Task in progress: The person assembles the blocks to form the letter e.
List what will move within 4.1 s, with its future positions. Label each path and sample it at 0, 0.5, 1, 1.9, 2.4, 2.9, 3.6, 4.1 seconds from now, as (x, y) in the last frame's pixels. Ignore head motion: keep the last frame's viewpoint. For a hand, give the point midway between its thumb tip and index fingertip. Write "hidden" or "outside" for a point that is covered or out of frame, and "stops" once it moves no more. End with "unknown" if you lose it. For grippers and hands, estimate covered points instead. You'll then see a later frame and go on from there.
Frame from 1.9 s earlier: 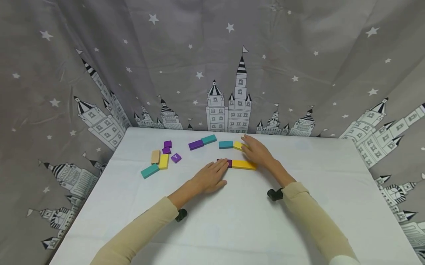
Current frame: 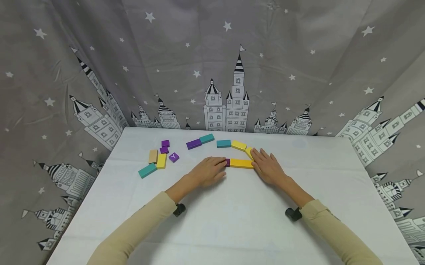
left hand: (219, 167) (201, 144) (196, 138) (196, 138) (198, 145) stops

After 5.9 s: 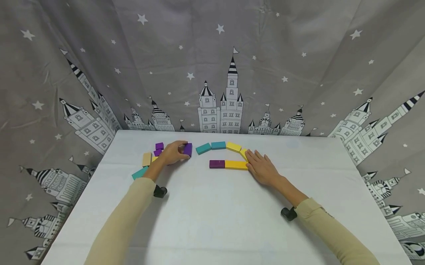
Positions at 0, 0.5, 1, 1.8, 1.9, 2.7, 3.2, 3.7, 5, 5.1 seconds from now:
purple rectangular block: (188, 149) (193, 157) (197, 161) stops
purple square block with letter Y: (168, 159) (168, 159) (168, 159) (168, 159) (168, 159) (168, 159) (168, 158) (173, 159) (204, 160) (205, 160)
left hand: (181, 149) (185, 156) (189, 161) (190, 161) (191, 161) (169, 155) (163, 157) (166, 157) (198, 159) (199, 159)

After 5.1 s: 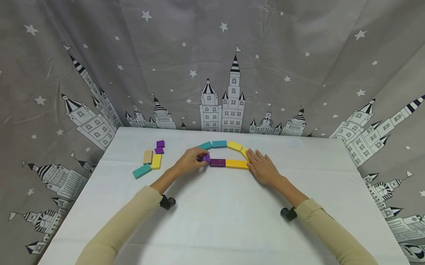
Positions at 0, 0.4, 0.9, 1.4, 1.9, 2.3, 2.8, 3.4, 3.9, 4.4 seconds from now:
left hand: (200, 158) (202, 158) (202, 159) (201, 159) (202, 160) (202, 159) (199, 156) (175, 152) (145, 159) (141, 167)

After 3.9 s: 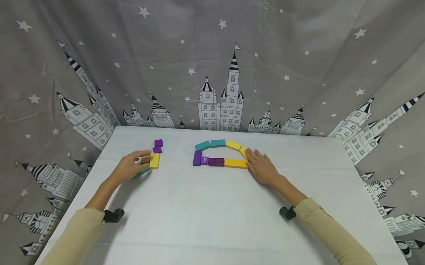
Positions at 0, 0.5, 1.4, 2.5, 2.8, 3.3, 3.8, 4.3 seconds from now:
teal rectangular block: (140, 173) (142, 171) (144, 172) (181, 163) (192, 167) (199, 170) stops
left hand: (143, 158) (138, 167) (138, 172) (173, 164) (186, 167) (191, 170) stops

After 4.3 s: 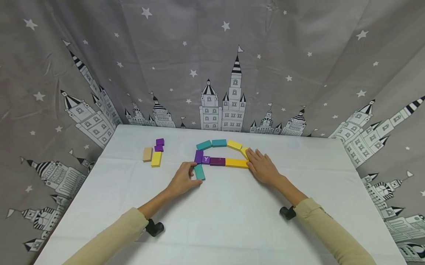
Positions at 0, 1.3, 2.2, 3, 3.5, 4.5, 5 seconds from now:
yellow rectangular block: (156, 159) (156, 159) (156, 159) (156, 159) (156, 159) (161, 164) (176, 170)
left hand: (192, 172) (192, 172) (192, 171) (156, 159) (149, 161) (152, 165) (167, 171)

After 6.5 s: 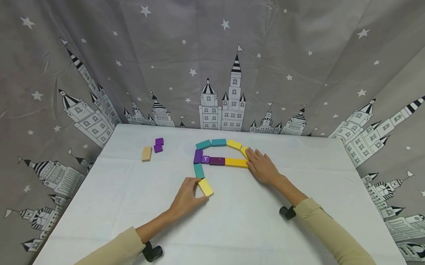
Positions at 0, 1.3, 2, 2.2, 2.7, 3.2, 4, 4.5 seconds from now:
left hand: (197, 188) (199, 188) (199, 188) (199, 187) (199, 187) (198, 187) (153, 156) (139, 152)

